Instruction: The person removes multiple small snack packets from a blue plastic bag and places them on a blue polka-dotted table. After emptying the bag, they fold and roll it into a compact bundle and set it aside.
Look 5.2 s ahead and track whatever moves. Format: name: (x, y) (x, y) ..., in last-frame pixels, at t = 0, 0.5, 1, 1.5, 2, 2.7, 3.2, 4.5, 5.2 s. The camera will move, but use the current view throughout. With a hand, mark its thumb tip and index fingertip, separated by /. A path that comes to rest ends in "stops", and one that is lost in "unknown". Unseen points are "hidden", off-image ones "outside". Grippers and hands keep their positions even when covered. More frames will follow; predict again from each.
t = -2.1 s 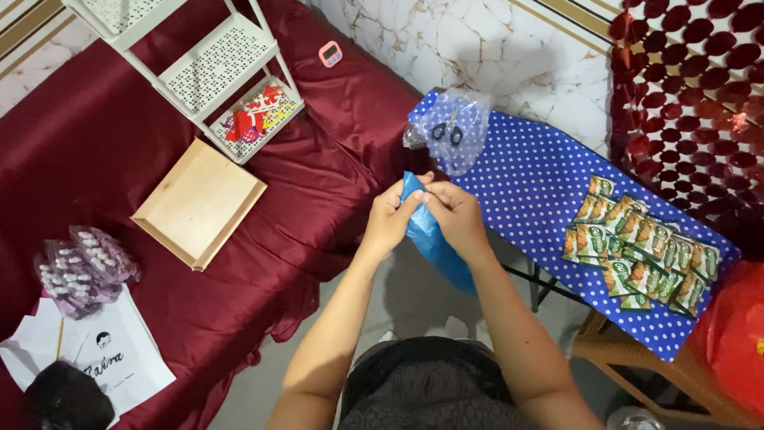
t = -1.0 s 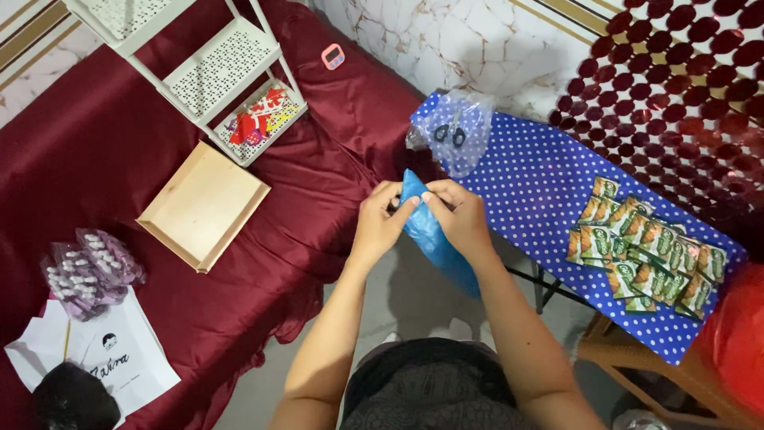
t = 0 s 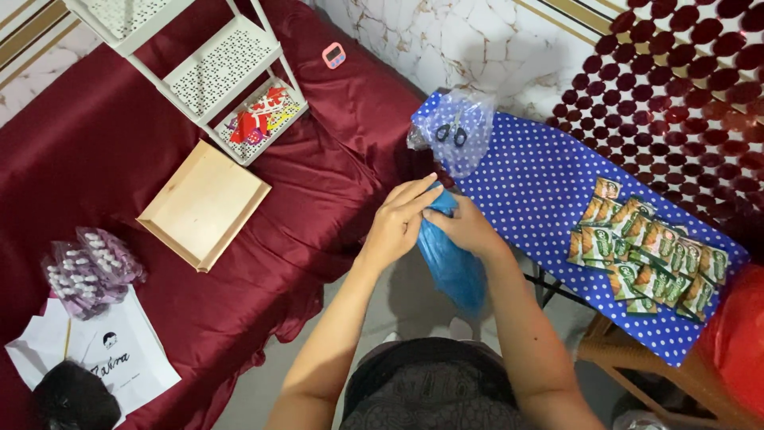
blue plastic bag: (449, 256) (437, 232) (431, 223) (428, 228) (437, 238) (435, 237) (438, 191) (444, 193) (441, 198)
left hand: (417, 211)/(438, 188) (414, 197)/(404, 184) (413, 199)/(422, 197) (403, 191)/(416, 182) (411, 189)/(415, 199) (400, 186)/(413, 196) (388, 178)/(393, 179) (419, 200)/(429, 189) (425, 203)/(409, 178)
right hand: (427, 218)/(425, 213) (440, 193)/(429, 192) (436, 204)/(429, 186) (432, 212)/(443, 170) (425, 216)/(429, 218) (423, 217)/(426, 216) (480, 187)/(438, 195) (428, 214)/(430, 178) (434, 202)/(423, 186)

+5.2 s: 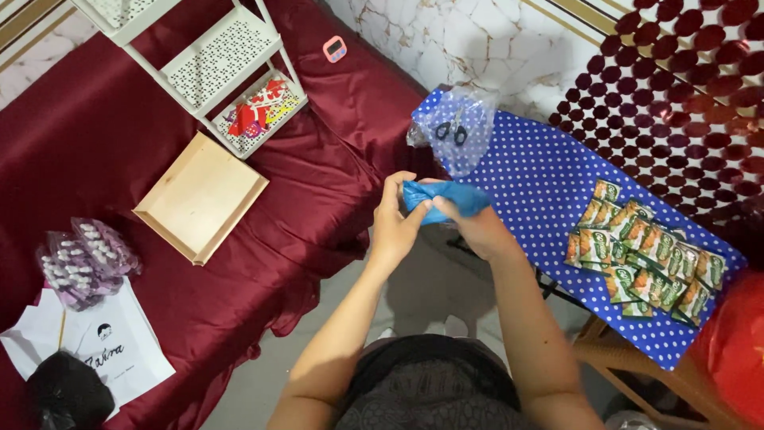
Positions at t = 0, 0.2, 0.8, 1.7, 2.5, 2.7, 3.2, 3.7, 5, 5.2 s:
blue plastic bag: (444, 198) (439, 213) (431, 219) (451, 234) (549, 290) (604, 314) (663, 313) (589, 258) (482, 128) (483, 135)
left hand: (427, 203)/(412, 178) (422, 197)/(412, 167) (419, 191)/(412, 168) (435, 241)/(444, 230) (516, 288)/(542, 275) (560, 303)/(594, 295) (612, 299)/(651, 290) (563, 252)/(580, 243) (480, 144)/(468, 134) (479, 137)/(471, 130)
right hand: (436, 202)/(426, 186) (431, 209)/(425, 182) (438, 233)/(427, 191) (455, 244)/(448, 220) (540, 297)/(544, 291) (584, 311)/(588, 300) (632, 304)/(624, 288) (569, 254)/(570, 242) (502, 124)/(494, 127) (496, 122)/(495, 134)

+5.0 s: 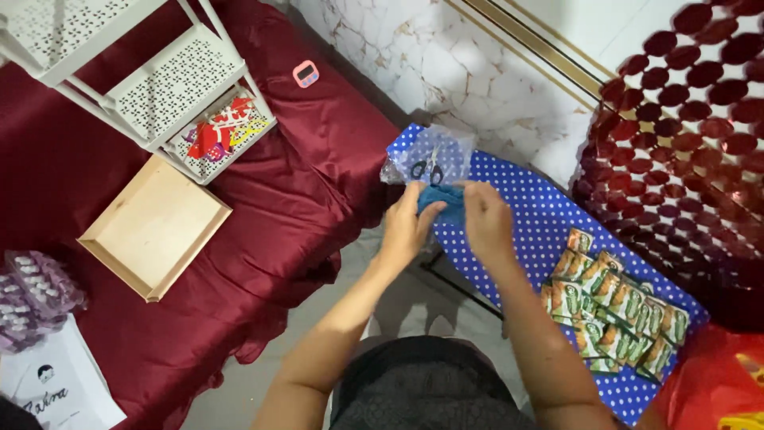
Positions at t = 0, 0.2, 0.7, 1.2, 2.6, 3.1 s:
blue plastic bag: (443, 202) (444, 211) (422, 219) (416, 243) (438, 167) (438, 167)
left hand: (443, 205)/(431, 192) (442, 201)/(434, 188) (410, 195)/(416, 204) (416, 219)/(421, 229) (436, 232)/(433, 222) (491, 295)/(491, 285)
right hand: (468, 185)/(459, 185) (461, 183)/(461, 192) (437, 191)/(427, 202) (429, 223)/(425, 233) (454, 227)/(457, 228) (515, 310)/(519, 312)

